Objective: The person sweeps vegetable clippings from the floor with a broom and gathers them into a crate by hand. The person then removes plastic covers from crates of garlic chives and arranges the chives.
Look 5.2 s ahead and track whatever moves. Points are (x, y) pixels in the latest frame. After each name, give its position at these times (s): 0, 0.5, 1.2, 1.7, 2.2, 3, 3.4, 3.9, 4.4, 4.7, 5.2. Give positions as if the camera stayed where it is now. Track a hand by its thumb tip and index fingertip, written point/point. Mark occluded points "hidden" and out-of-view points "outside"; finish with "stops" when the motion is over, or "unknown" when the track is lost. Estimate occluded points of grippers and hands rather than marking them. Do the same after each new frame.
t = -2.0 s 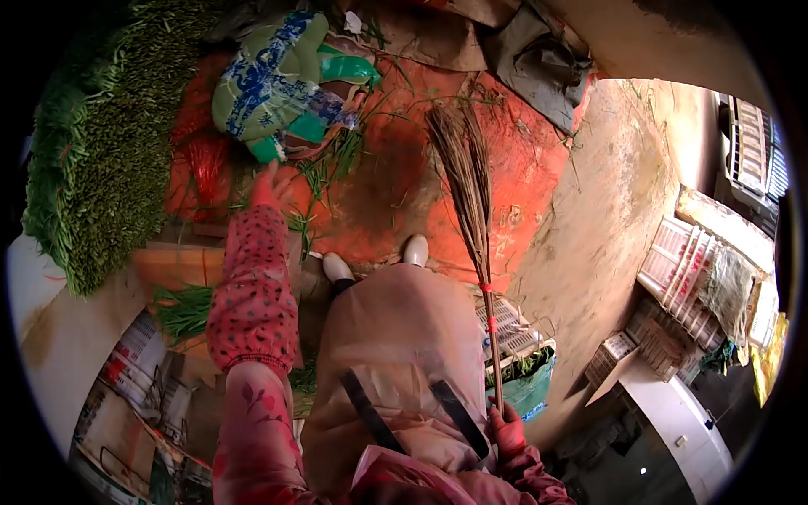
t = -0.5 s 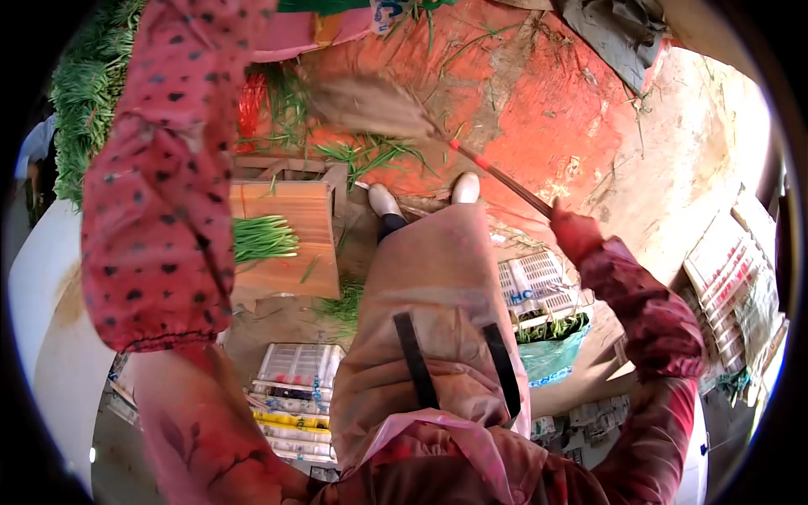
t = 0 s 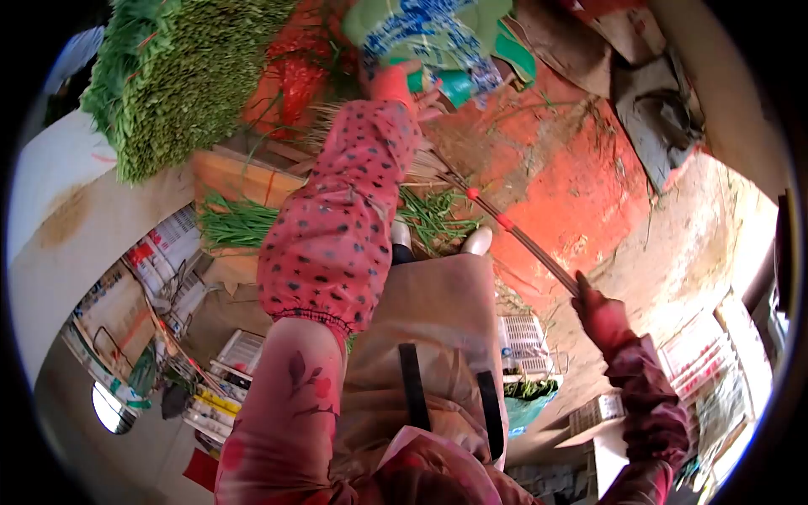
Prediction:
straw broom: (454, 179) (456, 199) (463, 315) (589, 275) (408, 378) (352, 442) (334, 479) (345, 434) (276, 464) (207, 452) (118, 414)
green taped plastic stool: (436, 40) (408, 57) (418, 76) stops
left hand: (419, 66)/(412, 69) (389, 141)/(396, 148) (369, 359)/(374, 356) (384, 374)/(388, 370) (379, 396)/(384, 391) (422, 427)/(427, 421) (424, 439)/(431, 433) (424, 436)/(432, 429) (384, 433)/(390, 427) (373, 424)/(377, 423) (371, 436)/(373, 429)
right hand: (577, 302)/(582, 273) (609, 293)/(615, 263) (557, 386)/(571, 377) (587, 340)/(591, 346) (487, 433)/(490, 427) (412, 436)/(420, 437) (362, 478)/(366, 482) (351, 416)/(352, 414) (271, 468)/(271, 450) (228, 477)/(218, 461) (131, 433)/(133, 422)

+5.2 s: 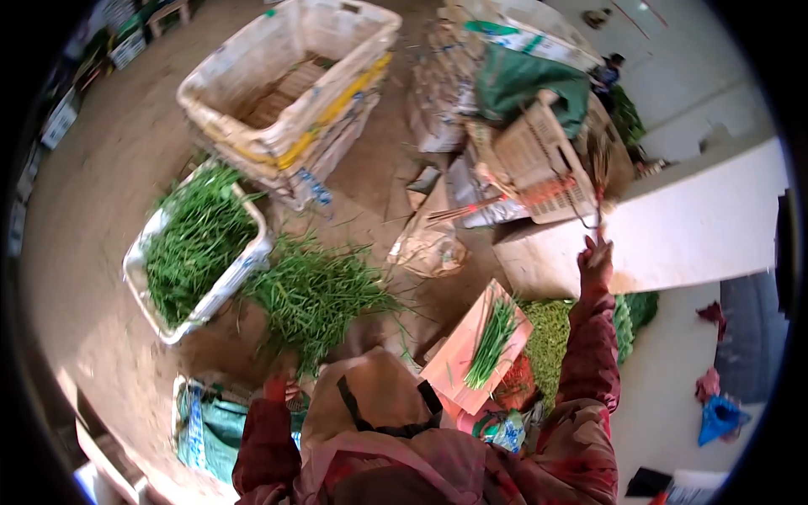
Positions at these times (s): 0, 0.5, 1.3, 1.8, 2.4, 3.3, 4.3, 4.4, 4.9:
straw broom: (600, 189) (585, 156) stops
pile of green vegetable clippings: (316, 297) (316, 297) (315, 297) (297, 279) (314, 299) (321, 320) (227, 264) (231, 263) hidden
left hand: (280, 372)/(289, 376) (282, 371)/(287, 375) (283, 299)/(269, 303) (311, 305)/(289, 301) (306, 309)/(288, 302) (321, 326)/(311, 329) (208, 252)/(190, 244) (236, 281)/(222, 275) (333, 359)/(340, 362)
right hand: (603, 245)/(591, 238) (394, 306)/(394, 310) (351, 284)/(354, 294) (287, 301)/(289, 300) (312, 278)/(313, 274) (330, 320)/(328, 319) (251, 244)/(251, 238) (286, 271)/(286, 268) (355, 367)/(351, 367)

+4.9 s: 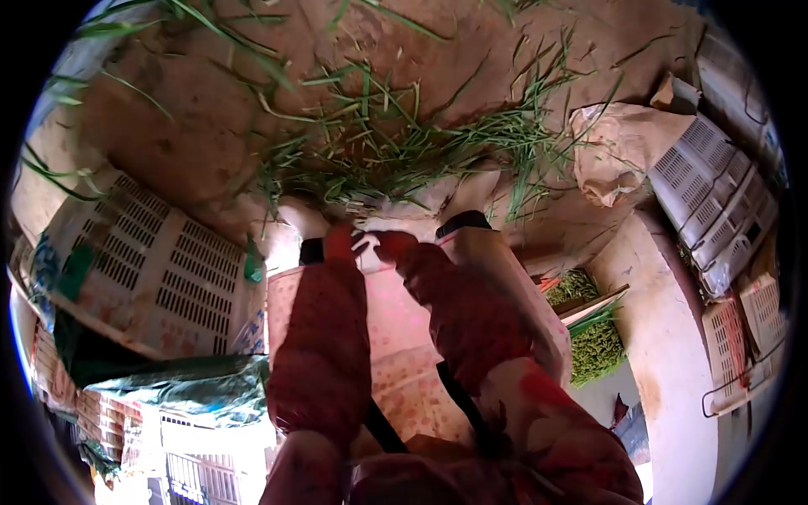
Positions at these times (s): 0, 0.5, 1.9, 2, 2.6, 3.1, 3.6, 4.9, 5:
small bunch of leftover clippings: (391, 149) (412, 127) hidden hidden hidden hidden hidden hidden hidden
left hand: (344, 216)/(351, 220) (273, 163)/(274, 175) unknown
right hand: (375, 249)/(366, 237) (537, 147)/(539, 139) unknown

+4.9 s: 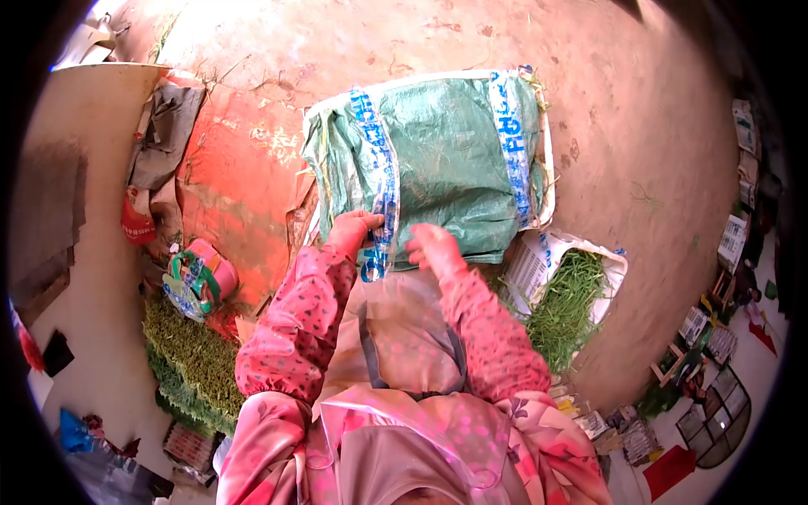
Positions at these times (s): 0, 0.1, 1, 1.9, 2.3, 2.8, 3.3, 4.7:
green woven plastic cover: (429, 170) (429, 170) (429, 170) (429, 170) (429, 170) (429, 170) (429, 170) (439, 186)
blue and white tape strip: (383, 177) (383, 178) (256, 198) (222, 174) (327, 147) (350, 180) (279, 142) (279, 142)
left hand: (383, 219)/(379, 224) (384, 218)/(381, 224) (203, 267)/(199, 267) (141, 189)/(149, 195) (230, 195)/(234, 198) (262, 214)/(268, 211) (208, 305)/(211, 308) (532, 205)/(533, 206)
right hand: (419, 228)/(414, 230) (423, 203)/(414, 216) (424, 216)/(417, 226) (267, 139)/(270, 160) (302, 76)/(298, 83) (342, 99)/(348, 107) (471, 257)/(464, 262) (518, 253)/(519, 249)

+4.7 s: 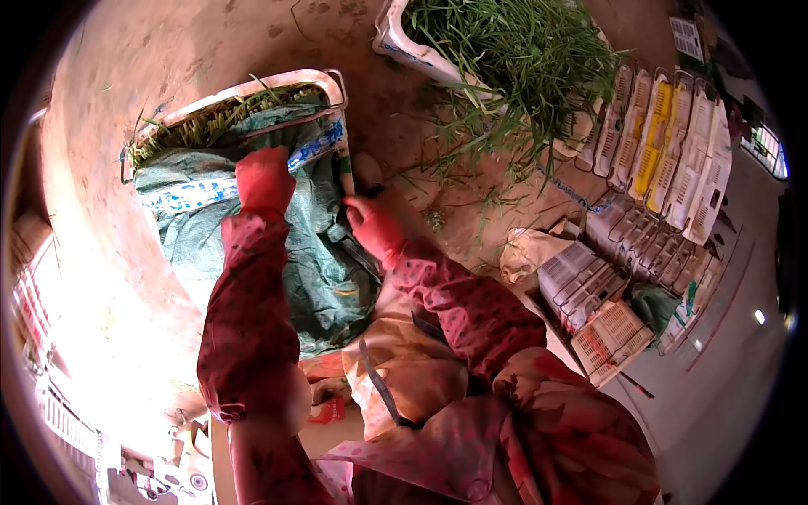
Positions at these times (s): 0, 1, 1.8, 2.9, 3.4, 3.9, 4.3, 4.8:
green woven plastic cover: (284, 240) (270, 264) (274, 268) (254, 258) (250, 254) (262, 245) (267, 262) (270, 254)
blue and white tape strip: (221, 189) (221, 189) (221, 189) (167, 192) (161, 211) (191, 219) (192, 237) (217, 248)
left hand: (279, 165)/(282, 163) (258, 195)/(247, 204) (260, 203)/(245, 197) (245, 190)/(246, 196) (247, 197)/(242, 201) (342, 229)/(323, 233) (343, 242)/(343, 244) (326, 230)/(333, 239)
right hand: (351, 210)/(350, 195) (358, 131)/(355, 125) (340, 115)/(337, 125) (220, 164)/(206, 164) (211, 170)/(203, 170) (282, 138)/(283, 128) (271, 158)/(278, 149) (320, 180)/(328, 193)

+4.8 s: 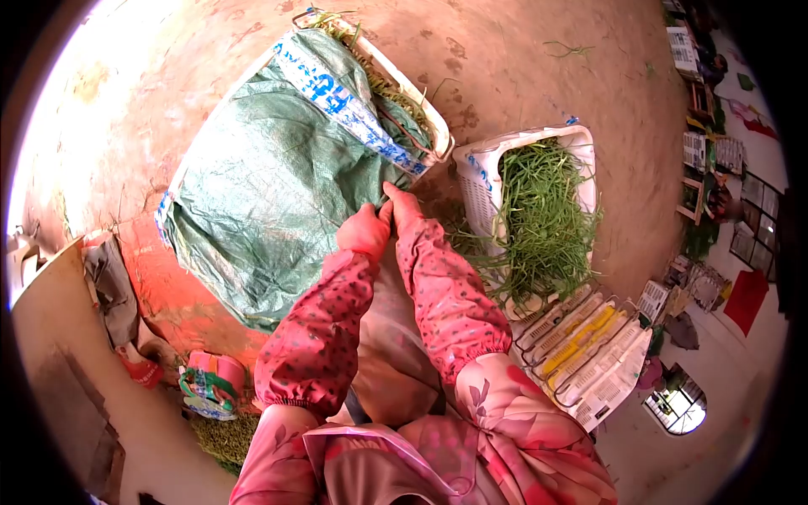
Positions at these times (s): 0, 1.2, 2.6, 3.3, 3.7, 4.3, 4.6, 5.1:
green woven plastic cover: (284, 189) (213, 312) (175, 286) (110, 140) (102, 239) stops
white crate of garlic chives: (303, 170) (303, 170) (303, 170) (303, 170) (303, 170) (303, 170) (311, 174) (344, 176)
left hand: (383, 207)/(372, 219) (289, 427)/(300, 378) (241, 389)/(258, 377) (239, 420)/(252, 413) (244, 425)/(254, 420) (206, 367)/(216, 363) (236, 314)/(241, 314) (260, 286)/(263, 287)
right hand: (390, 181)/(381, 195) (312, 328)/(295, 334) (255, 241)/(255, 244) unknown

